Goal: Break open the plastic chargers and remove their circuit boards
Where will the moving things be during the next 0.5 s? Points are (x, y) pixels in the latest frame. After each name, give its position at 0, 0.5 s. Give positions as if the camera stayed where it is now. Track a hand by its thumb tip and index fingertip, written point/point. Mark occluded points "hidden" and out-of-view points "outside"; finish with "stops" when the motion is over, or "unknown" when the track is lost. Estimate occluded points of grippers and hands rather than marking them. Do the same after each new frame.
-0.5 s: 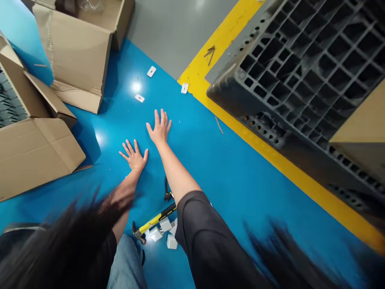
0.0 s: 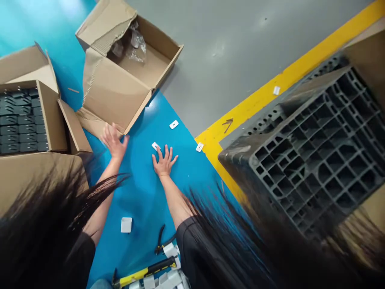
open cardboard box with torn flap and plastic wrap inside: (126, 64) (129, 109)
left hand: (128, 140)/(115, 132) (121, 187)/(117, 176)

